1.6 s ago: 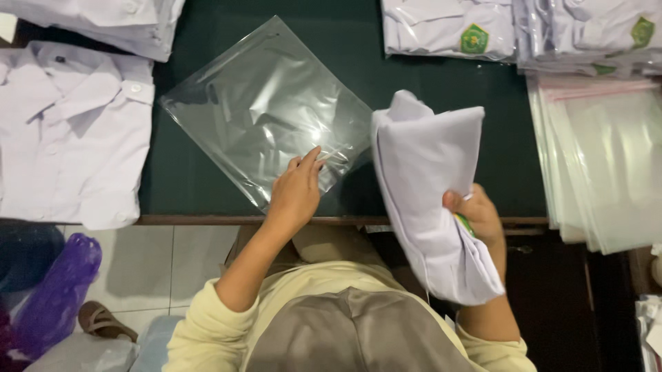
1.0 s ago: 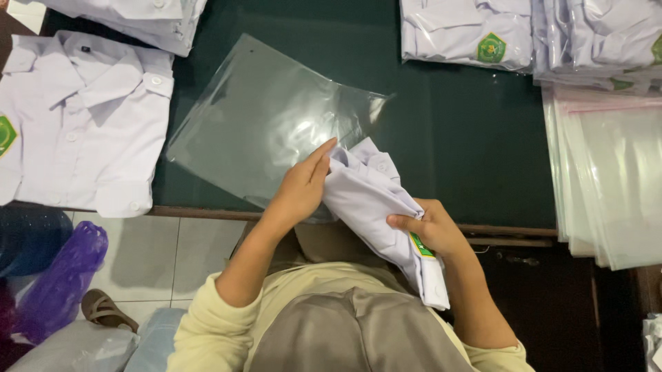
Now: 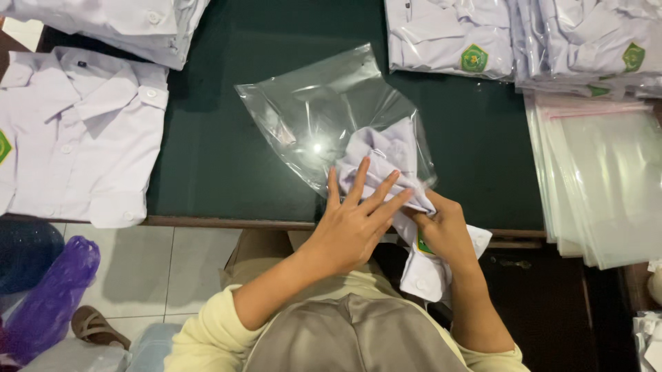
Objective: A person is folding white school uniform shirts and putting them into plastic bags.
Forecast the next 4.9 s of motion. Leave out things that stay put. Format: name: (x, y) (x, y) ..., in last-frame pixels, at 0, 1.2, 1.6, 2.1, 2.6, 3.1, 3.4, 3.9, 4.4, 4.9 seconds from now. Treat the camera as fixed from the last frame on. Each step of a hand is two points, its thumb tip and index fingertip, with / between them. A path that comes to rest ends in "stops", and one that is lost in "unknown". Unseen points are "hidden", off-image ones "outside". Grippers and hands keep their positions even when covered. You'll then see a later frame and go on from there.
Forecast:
folded white uniform shirt: (403, 196) (404, 190) (428, 190) (441, 191) (445, 191) (480, 180) (485, 180) (503, 183) (460, 166) (456, 165)
clear plastic bag: (336, 129) (402, 132) (426, 122) (446, 133) (455, 136) (494, 137) (502, 145) (505, 154) (471, 165) (461, 169)
left hand: (391, 222)/(410, 193) (416, 253)/(444, 232) (417, 213)/(383, 155) (409, 232)/(399, 197) (446, 254)/(475, 222) (451, 287)/(481, 281) (438, 284)/(463, 270) (414, 281)/(429, 248) (465, 277)/(492, 253) (450, 308)/(449, 307)
right hand: (407, 223)/(405, 208) (415, 208)/(418, 202) (429, 198)/(421, 200) (431, 196)/(425, 197) (437, 205)/(433, 206) (448, 209)/(444, 208) (453, 207)/(450, 206) (455, 208)/(453, 207) (455, 200)/(455, 199) (464, 168)/(465, 167)

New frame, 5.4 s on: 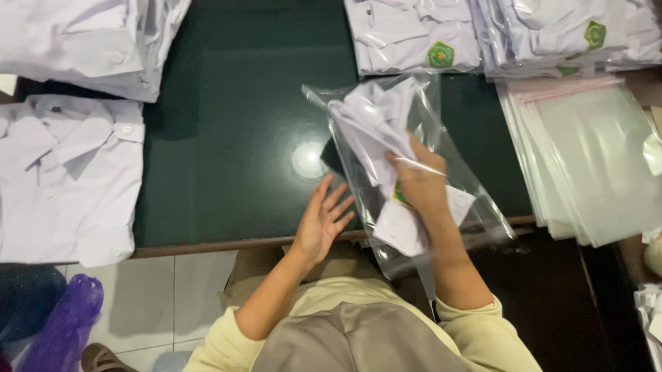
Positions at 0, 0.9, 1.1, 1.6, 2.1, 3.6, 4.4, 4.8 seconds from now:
folded white uniform shirt: (393, 165) (391, 178) (386, 179) (379, 167) (359, 164) (342, 158) (330, 151) (332, 166)
clear plastic bag: (403, 174) (391, 173) (386, 175) (379, 167) (359, 166) (342, 160) (329, 156) (331, 173)
left hand: (322, 192)/(330, 182) (353, 208)/(353, 199) (347, 207)/(350, 202) (347, 211)/(341, 200) (313, 204)/(319, 197) (335, 236)/(339, 246) (332, 242)/(331, 234) (326, 250)/(327, 241)
right hand: (387, 161)/(402, 142) (371, 192)/(368, 167) (335, 191)/(322, 174) (351, 198)/(350, 168) (345, 233)/(344, 183) (330, 238)/(321, 199) (335, 220)/(312, 182) (325, 257)/(317, 199)

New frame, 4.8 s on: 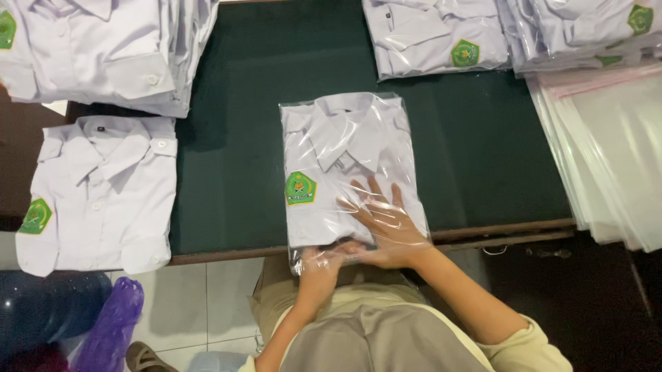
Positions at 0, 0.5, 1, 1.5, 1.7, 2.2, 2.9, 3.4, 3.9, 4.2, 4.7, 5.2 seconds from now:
folded white uniform shirt: (352, 170) (350, 112) (339, 138) (330, 128) (332, 128) (329, 128) (378, 278) (333, 114) (323, 139) (323, 136) (327, 135) (328, 151)
clear plastic bag: (352, 178) (356, 113) (342, 141) (333, 131) (334, 132) (332, 134) (377, 273) (337, 124) (324, 146) (324, 143) (328, 142) (329, 158)
left hand: (348, 255)/(349, 246) (417, 255)/(418, 208) (359, 232)/(371, 208) (317, 218)/(295, 192) (320, 216)/(290, 192) (313, 214)/(300, 194) (241, 276)/(263, 277) (261, 199)/(269, 193) (352, 217)/(353, 186) (358, 204)/(360, 174) (358, 207)/(361, 178) (355, 226)/(358, 196)
right hand: (348, 262)/(338, 204) (404, 172)/(388, 176) (386, 200)/(389, 197) (376, 200)/(369, 180) (369, 201)/(369, 181) (419, 167)/(420, 147) (522, 172)/(530, 169) (458, 130)/(454, 131) (382, 199)/(384, 162) (370, 210)/(373, 171) (388, 238)/(389, 198) (386, 251)/(387, 232)

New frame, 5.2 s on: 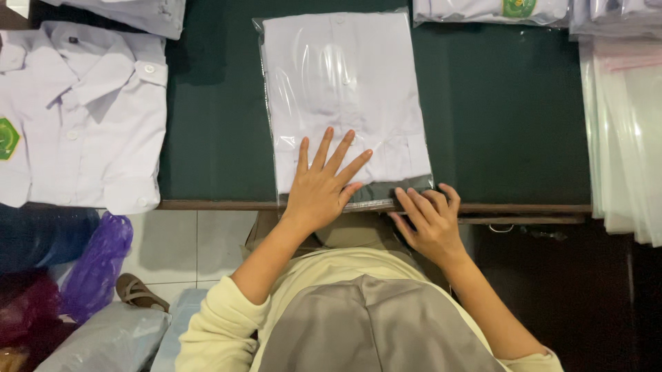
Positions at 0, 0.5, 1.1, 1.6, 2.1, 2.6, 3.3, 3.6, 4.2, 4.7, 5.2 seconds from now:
folded white uniform shirt: (344, 101) (346, 105) (343, 107) (343, 104) (341, 104) (343, 101) (344, 100) (347, 100) (345, 100) (344, 99) (346, 133)
clear plastic bag: (344, 110) (346, 114) (343, 111) (343, 106) (341, 105) (343, 101) (344, 100) (347, 100) (345, 100) (344, 99) (346, 133)
left hand: (365, 191)/(373, 158) (364, 198)/(373, 164) (358, 211)/(356, 201) (359, 197)/(356, 193) (290, 216)/(292, 211) (282, 183)/(281, 199) (384, 171)/(393, 140) (382, 172)/(393, 141) (381, 172)/(386, 141) (309, 164)/(319, 138) (319, 225)/(327, 187)
right hand: (393, 219)/(398, 199) (392, 214)/(393, 207) (396, 195)/(394, 199) (391, 169)/(404, 175) (390, 169)/(405, 175) (395, 170)/(423, 178) (409, 162)/(427, 172) (345, 226)/(339, 174) (387, 177)/(387, 141) (389, 176)/(389, 140) (392, 216)/(390, 176)

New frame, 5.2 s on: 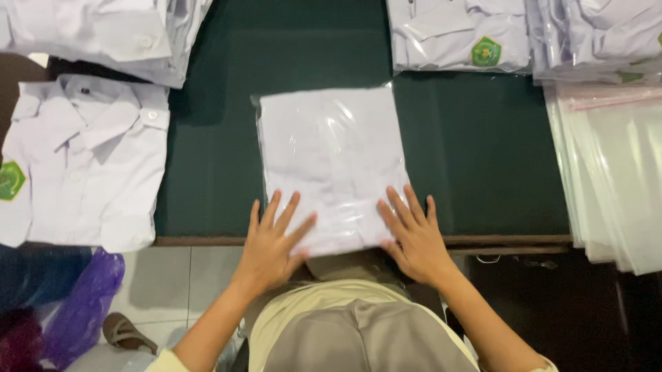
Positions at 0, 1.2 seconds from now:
folded white uniform shirt: (335, 170) (486, 236)
clear plastic bag: (335, 170) (486, 236)
left hand: (310, 259)/(318, 221) (269, 212)/(286, 199)
right hand: (380, 248)/(378, 209) (606, 243)/(586, 233)

